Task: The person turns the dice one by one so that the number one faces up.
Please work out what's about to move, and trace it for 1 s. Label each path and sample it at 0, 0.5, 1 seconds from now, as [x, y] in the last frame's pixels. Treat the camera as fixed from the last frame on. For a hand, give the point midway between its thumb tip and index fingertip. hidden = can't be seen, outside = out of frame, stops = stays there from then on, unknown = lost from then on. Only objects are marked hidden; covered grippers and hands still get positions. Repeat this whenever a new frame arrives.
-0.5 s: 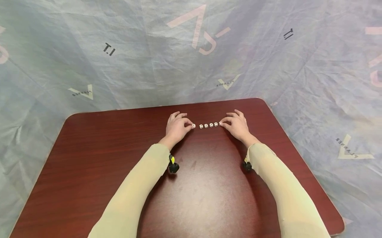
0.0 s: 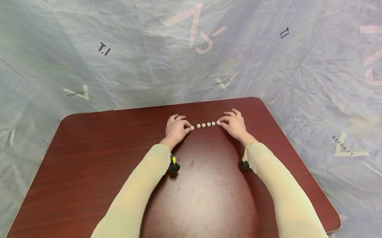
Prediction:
left hand: [192, 129] [192, 127] [184, 127]

